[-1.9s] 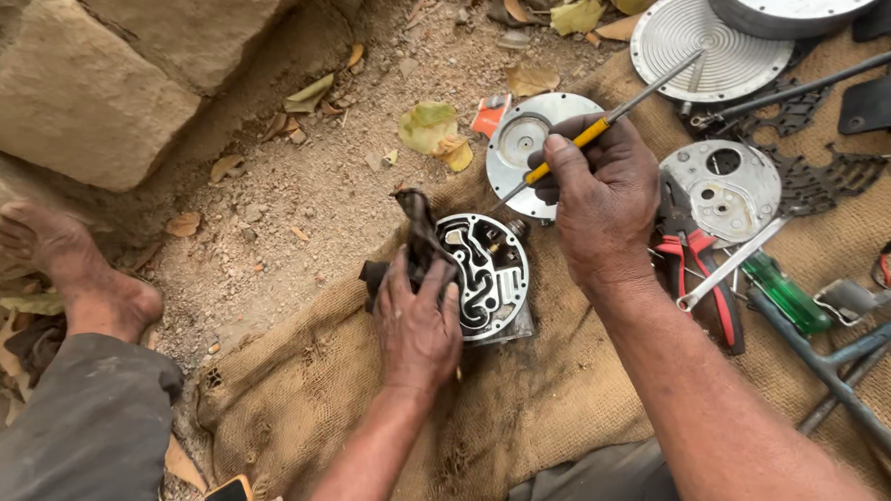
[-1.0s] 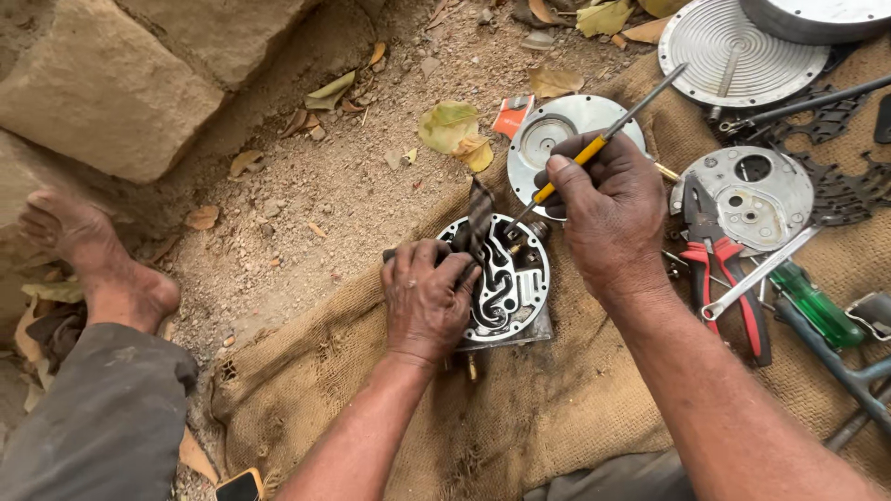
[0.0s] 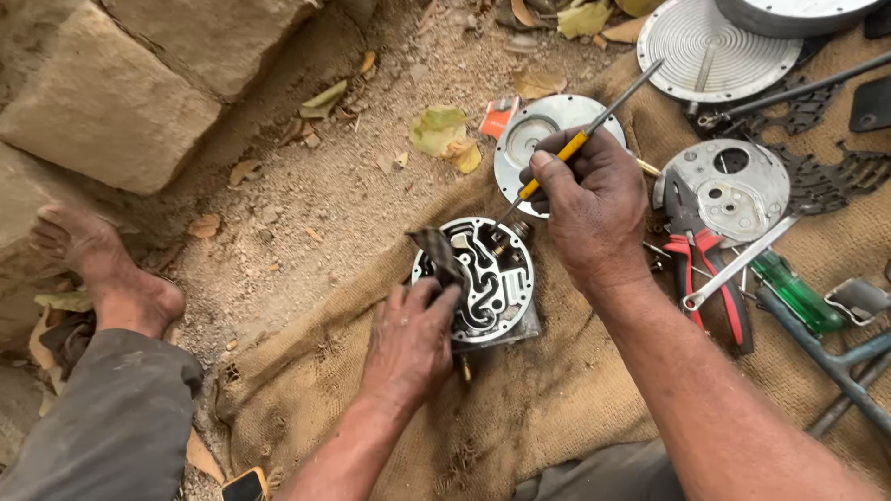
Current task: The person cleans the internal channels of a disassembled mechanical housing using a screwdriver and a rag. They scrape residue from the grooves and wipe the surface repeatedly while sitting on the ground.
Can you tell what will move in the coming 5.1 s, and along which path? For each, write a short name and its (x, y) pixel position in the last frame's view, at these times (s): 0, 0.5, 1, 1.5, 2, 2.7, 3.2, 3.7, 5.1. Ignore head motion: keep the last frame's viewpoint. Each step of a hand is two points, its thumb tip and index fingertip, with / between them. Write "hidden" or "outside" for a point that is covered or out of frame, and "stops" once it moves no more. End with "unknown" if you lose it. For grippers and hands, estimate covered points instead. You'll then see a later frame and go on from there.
yellow-handled screwdriver: (574, 145) (575, 144) (568, 153) (568, 163) (553, 166) (518, 190) (525, 181) (533, 173) (499, 200)
dark dirty rag: (440, 263) (431, 270) (419, 274) (388, 266) (412, 240) (422, 231) (407, 240) (415, 234) (410, 251)
left hand: (443, 320)/(458, 293) (421, 326)/(440, 306) (433, 311)/(436, 301) (389, 266)/(382, 263) (439, 265)/(429, 257) (437, 255)/(436, 248) (414, 250)/(412, 236) (416, 259)/(411, 254) (433, 266)/(422, 272)
right hand: (543, 153)/(541, 147) (542, 155)/(543, 149) (534, 165)/(535, 160) (535, 171)/(536, 165) (522, 179)/(526, 169) (489, 208)/(491, 200) (499, 195)/(501, 185) (500, 190)/(502, 181) (470, 207)/(475, 204)

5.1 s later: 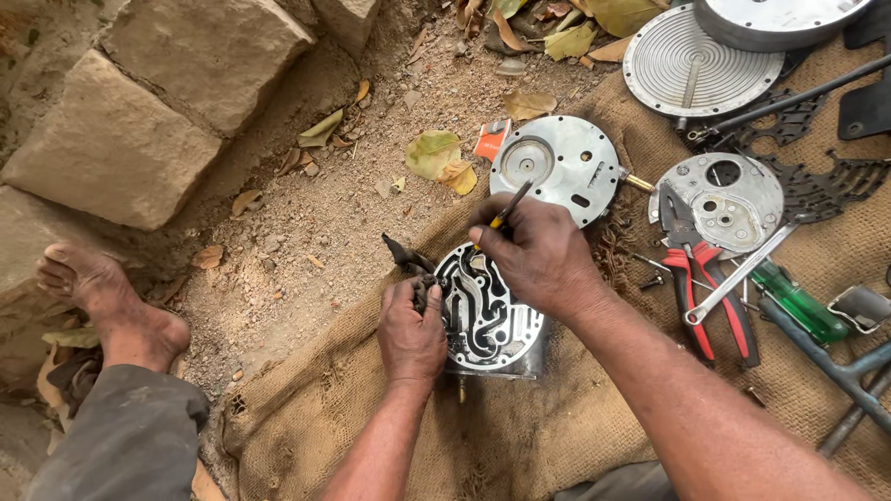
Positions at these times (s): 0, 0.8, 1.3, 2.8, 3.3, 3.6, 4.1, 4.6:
yellow-handled screwdriver: (498, 220) (490, 216) (483, 225) (479, 236) (475, 244) (491, 248) (489, 250) (488, 258)
right hand: (470, 228)/(476, 224) (465, 227)/(472, 221) (462, 244)/(474, 240) (461, 249)/(467, 237) (458, 257)/(459, 248) (475, 265)/(474, 259) (473, 269)/(474, 263) (468, 271)/(469, 264)

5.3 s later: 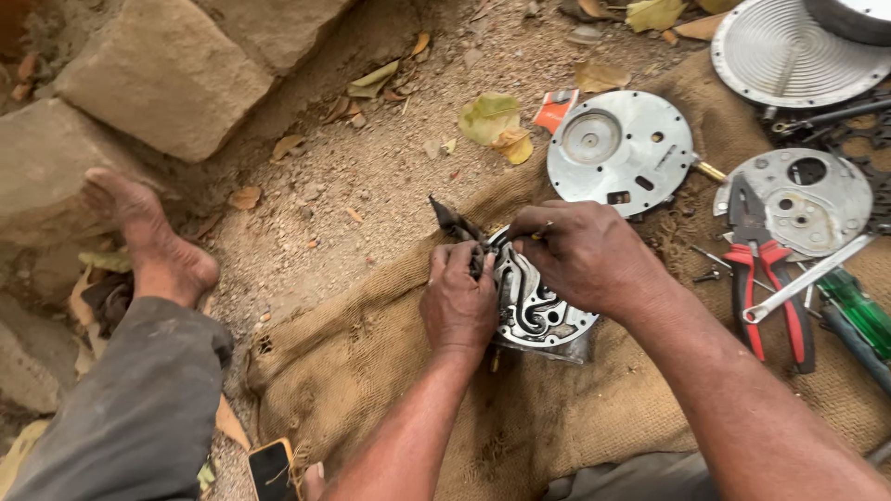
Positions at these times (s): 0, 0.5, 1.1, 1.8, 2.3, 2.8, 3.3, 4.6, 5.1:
yellow-handled screwdriver: (536, 235) (541, 237) (543, 229) (524, 196) (538, 209) (552, 219) (528, 208) (534, 199) (533, 197)
dark dirty rag: (461, 231) (464, 248) (456, 241) (488, 205) (510, 240) (525, 250) (502, 244) (507, 235) (505, 232)
round metal housing with channels: (540, 285) (544, 300) (540, 293) (524, 296) stops
left hand: (490, 257)/(477, 254) (495, 273)/(483, 273) (485, 270)/(475, 270) (453, 207)/(486, 185) (240, 240)/(227, 211) (112, 203)/(103, 210) (116, 201)/(113, 215) (103, 189)/(116, 205) (105, 189)/(116, 205)
right hand: (515, 242)/(516, 232) (522, 249)/(528, 241) (516, 242)/(519, 236) (501, 220)/(512, 198) (515, 214)/(527, 207) (528, 225)/(532, 226) (502, 213)/(519, 203) (502, 207)/(515, 208) (507, 207)/(513, 206)

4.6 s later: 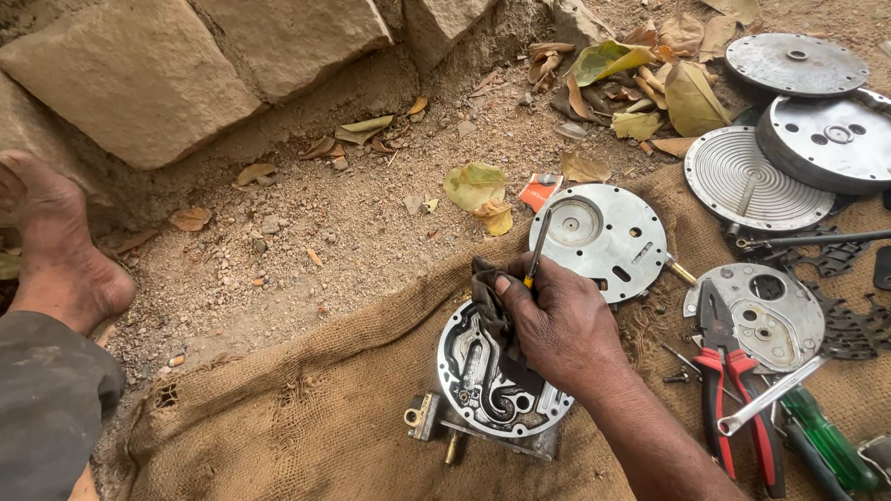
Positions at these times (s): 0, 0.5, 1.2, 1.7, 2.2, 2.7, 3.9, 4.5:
yellow-handled screwdriver: (529, 278) (529, 277) (526, 277) (529, 281) (534, 297) (538, 283) (597, 277) (552, 315)
dark dirty rag: (496, 309) (495, 306) (493, 307) (494, 313) (497, 320) (501, 309) (373, 340) (456, 423)
left hand: (30, 163)/(30, 183) (32, 164)/(31, 184) (34, 160)/(31, 183) (38, 162)/(29, 184) (40, 176)/(31, 195) (49, 192)/(41, 212) (332, 316)/(358, 306) (480, 458)/(428, 347)
right hand: (499, 280)/(506, 283) (504, 281)/(506, 281) (502, 280)/(504, 280) (505, 285)/(507, 286) (507, 295)/(521, 288) (513, 285)/(515, 283) (573, 259)/(564, 280) (518, 327)/(520, 328)

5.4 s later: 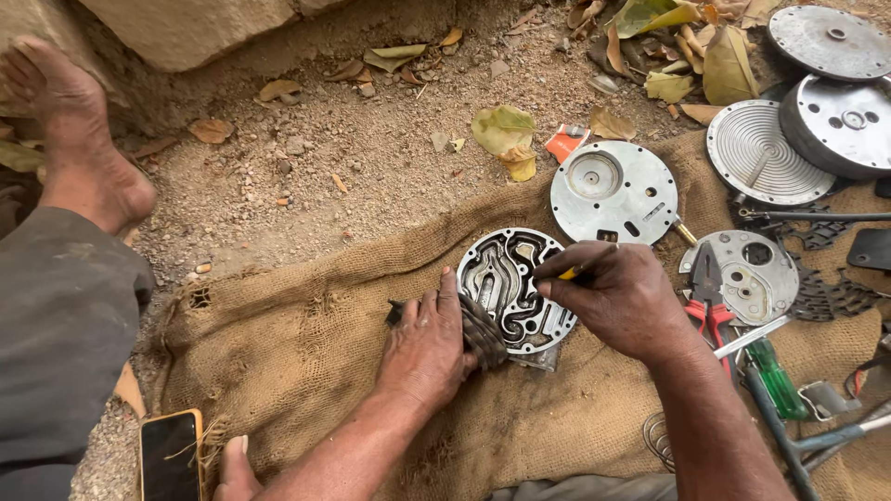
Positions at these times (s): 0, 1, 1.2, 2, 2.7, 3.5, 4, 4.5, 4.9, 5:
yellow-handled screwdriver: (571, 271) (583, 340) (576, 340) (592, 329) (584, 350) (583, 311) (558, 320) (552, 324) (645, 289) (641, 280)
right hand: (542, 286)/(537, 270) (556, 336)/(550, 327) (546, 332)/(542, 319) (567, 337)/(557, 322) (551, 340)/(543, 324) (554, 323)/(555, 311) (543, 326)/(534, 317) (537, 320)/(535, 305) (627, 277)/(638, 280) (608, 273)/(621, 277)

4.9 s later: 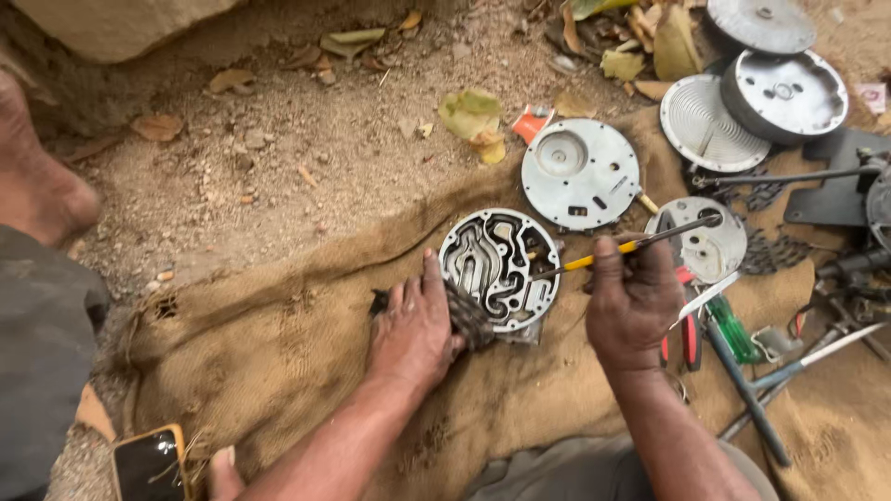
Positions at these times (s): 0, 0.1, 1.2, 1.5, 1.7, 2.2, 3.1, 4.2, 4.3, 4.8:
yellow-handled screwdriver: (621, 249) (617, 242) (544, 259) (592, 244) (579, 242) (604, 240) (595, 236) (500, 283) (557, 247) (555, 246)
dark dirty rag: (462, 316) (466, 310) (467, 308) (472, 305) (468, 307) (474, 301) (478, 295) (470, 304) (471, 303) (472, 295)
left hand: (466, 340)/(425, 247) (464, 340)/(423, 246) (450, 330)/(429, 245) (464, 334)/(431, 252) (471, 336)/(432, 246) (471, 333)/(433, 247) (475, 325)/(439, 241) (473, 327)/(432, 245) stops
right hand: (604, 240)/(613, 241) (586, 238)/(598, 240) (527, 260)/(532, 267) (567, 242)/(567, 243) (558, 242)/(561, 246) (572, 238)/(573, 239) (572, 234)/(573, 237) (520, 270)/(514, 277) (540, 249)/(538, 252) (547, 242)/(548, 242)

